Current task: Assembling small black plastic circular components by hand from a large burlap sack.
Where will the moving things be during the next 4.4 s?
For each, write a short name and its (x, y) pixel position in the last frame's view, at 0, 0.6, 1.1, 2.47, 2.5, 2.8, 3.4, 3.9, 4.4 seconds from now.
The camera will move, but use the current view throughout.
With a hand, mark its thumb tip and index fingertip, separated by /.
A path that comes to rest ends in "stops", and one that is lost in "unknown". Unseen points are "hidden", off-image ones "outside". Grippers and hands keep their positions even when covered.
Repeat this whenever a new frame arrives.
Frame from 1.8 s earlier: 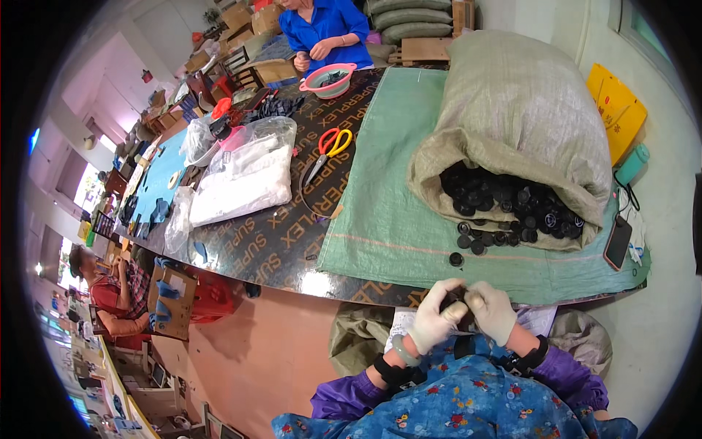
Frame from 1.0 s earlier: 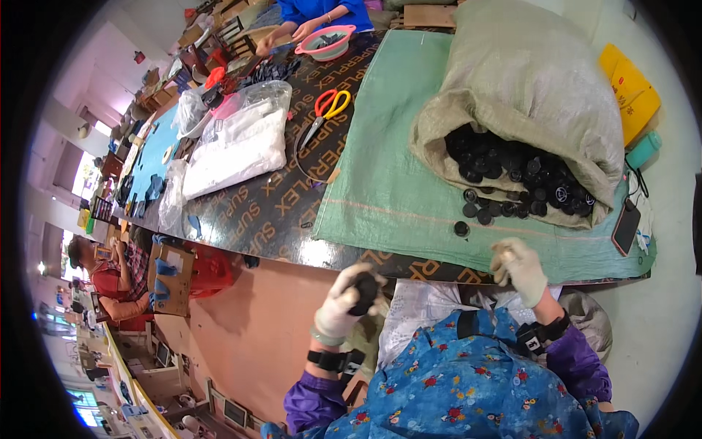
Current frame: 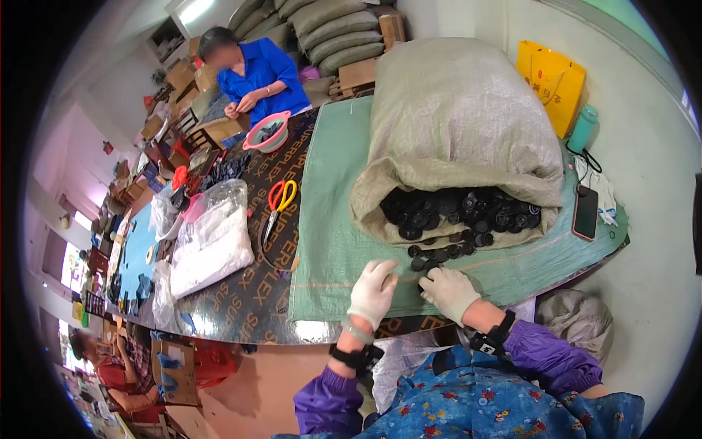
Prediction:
small black plastic cap: (423, 285) (461, 284) hidden hidden hidden hidden hidden hidden hidden
bunch of black plastic discs: hidden (398, 257) (437, 303) (445, 311) (448, 311) (440, 307) hidden hidden (443, 292)
left hand: (394, 276)/(394, 263) (402, 257)/(402, 245) (439, 307)/(438, 288) (454, 314)/(447, 289) (457, 313)/(449, 285) (453, 314)/(440, 287) (403, 246)/(405, 238) (414, 235)/(411, 223) (438, 295)/(437, 297)
right hand: (426, 295)/(429, 288) (457, 290)/(455, 279) (442, 305)/(441, 291) (450, 305)/(448, 302) (451, 301)/(449, 304) (448, 306)/(449, 302) (431, 282)/(425, 269) (462, 294)/(460, 281) (445, 302)/(444, 284)

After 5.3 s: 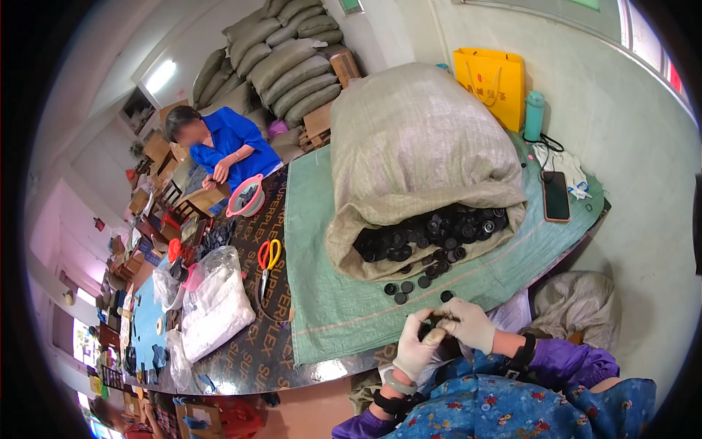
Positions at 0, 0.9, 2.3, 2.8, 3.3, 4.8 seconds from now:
bunch of black plastic discs: (429, 326) (396, 297) (420, 328) (413, 336) (410, 339) hidden
left hand: (447, 331)/(433, 309) (406, 290)/(401, 282) (435, 334)/(419, 314) (416, 338)/(416, 321) (416, 343)/(410, 325) (382, 346)/(391, 345)
right hand: (439, 322)/(438, 315) (445, 310)/(444, 301) (430, 329)/(424, 318) (425, 330)/(429, 325) (419, 339)/(425, 330) (408, 309)/(405, 302)

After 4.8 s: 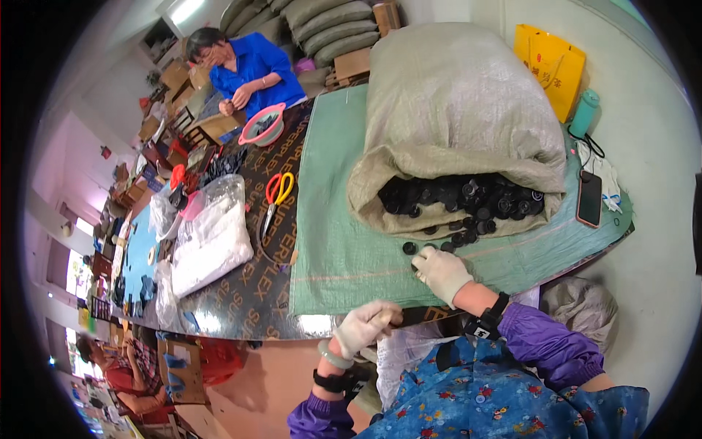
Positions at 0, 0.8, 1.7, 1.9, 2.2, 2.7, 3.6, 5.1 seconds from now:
bunch of black plastic discs: hidden hidden (432, 235) (440, 276) (445, 281) (445, 290) (449, 288) (442, 279)
left hand: (390, 311)/(398, 311) (433, 207)/(423, 180) (433, 246)/(435, 229) (443, 278)/(436, 265) (447, 290)/(440, 263) (455, 299)/(448, 276) (450, 299)/(451, 281) (439, 286)/(440, 282)
right hand: (423, 274)/(421, 266) (451, 281)/(454, 270) (455, 274)/(456, 258) (458, 271)/(453, 260) (455, 289)/(450, 273) (457, 294)/(453, 279) (458, 292)/(458, 284) (448, 295)/(444, 278)

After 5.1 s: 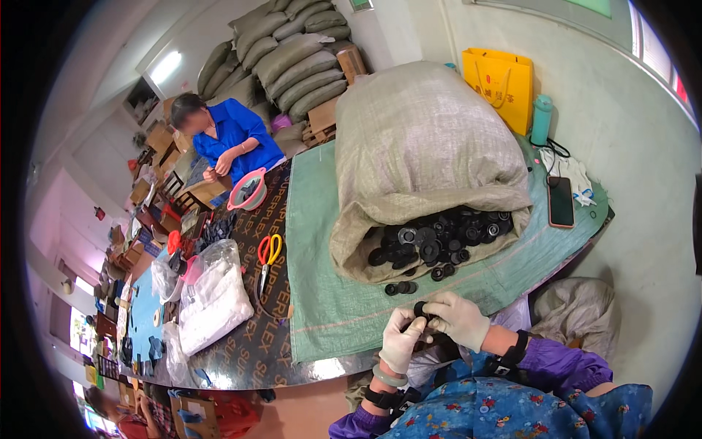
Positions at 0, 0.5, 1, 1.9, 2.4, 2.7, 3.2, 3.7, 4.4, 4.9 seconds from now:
bunch of black plastic discs: (422, 312) (427, 323) (430, 324) (434, 328) (433, 325) (437, 329) (410, 301) (402, 291) (392, 278) (424, 319)
left hand: (421, 318)/(422, 314) (439, 329)/(431, 310) (445, 326)/(425, 305) (434, 325)/(441, 316) (443, 327)/(436, 310) (452, 333)/(433, 310) (403, 296)/(409, 282) (402, 268)/(398, 263) (405, 272)/(405, 277) (438, 320)/(422, 305)
right hand: (430, 325)/(424, 310) (438, 321)/(437, 312) (440, 318)/(436, 313) (438, 337)/(433, 318) (445, 318)/(444, 316) (441, 313)/(440, 320) (431, 303)/(434, 292) (439, 294)/(437, 286) (452, 297)/(450, 289) (436, 317)/(431, 308)

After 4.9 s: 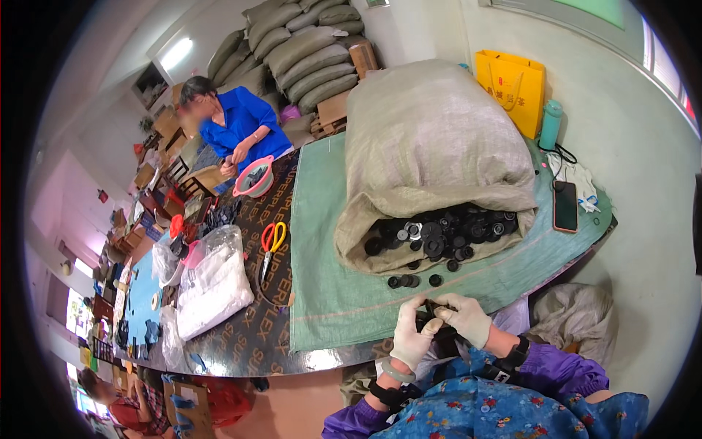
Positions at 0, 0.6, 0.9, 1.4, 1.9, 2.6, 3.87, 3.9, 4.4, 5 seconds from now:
bunch of black plastic discs: (426, 314) (422, 325) (418, 328) (405, 339) (359, 382) hidden hidden hidden hidden hidden
small black plastic cap: (435, 280) (435, 280) (435, 280) (435, 280) (435, 280) (436, 277) (458, 288) (455, 290) hidden hidden
bunch of black plastic discs: hidden hidden hidden hidden hidden hidden (430, 294) (433, 300) (434, 309) (435, 317)
left hand: (440, 315)/(424, 299) (433, 328)/(428, 313) (432, 332)/(422, 313) (418, 343)/(412, 326) (353, 379)/(365, 363) (372, 381)/(377, 386) (427, 296)/(427, 286) (428, 302)/(429, 292) (433, 316)/(430, 296) (448, 325)/(435, 301)
right hand: (438, 312)/(433, 303) (433, 322)/(432, 313) (429, 322)/(433, 318) (411, 335)/(415, 325) (431, 318)/(434, 327) (441, 293)/(434, 281) (450, 299)/(449, 287) (450, 299)/(448, 289) (440, 317)/(438, 301) (445, 318)/(443, 305)

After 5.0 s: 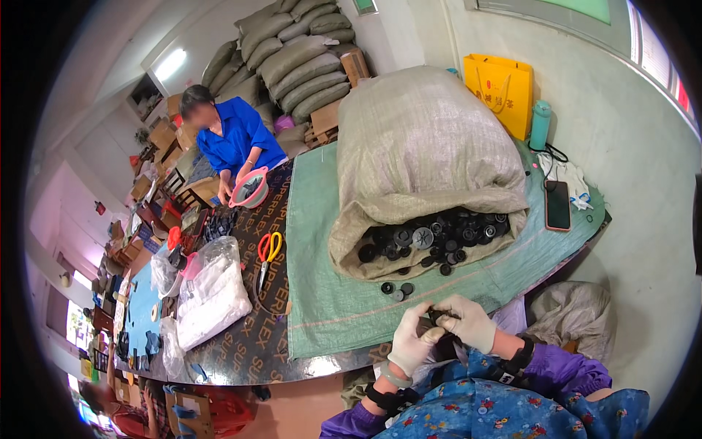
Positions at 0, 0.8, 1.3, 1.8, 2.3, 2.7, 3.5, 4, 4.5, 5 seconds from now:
bunch of black plastic discs: (429, 320) (429, 318) (431, 321) (431, 322) hidden hidden (407, 280) (431, 316) stops
left hand: (442, 327)/(429, 304) (441, 323)/(429, 302) (447, 326)/(432, 303) (438, 326)/(435, 311) (389, 298)/(382, 289) (423, 273)/(418, 262) (418, 274)/(419, 271) (444, 320)/(431, 297) (451, 325)/(438, 303) (450, 321)/(432, 299)
right hand: (439, 320)/(437, 308) (441, 317)/(436, 306) (440, 319)/(439, 312) (439, 318)/(442, 310) (449, 297)/(449, 286) (446, 284)/(446, 276) (445, 299)/(446, 283) (441, 314)/(439, 304) (445, 310)/(444, 309) (442, 308)/(441, 316)

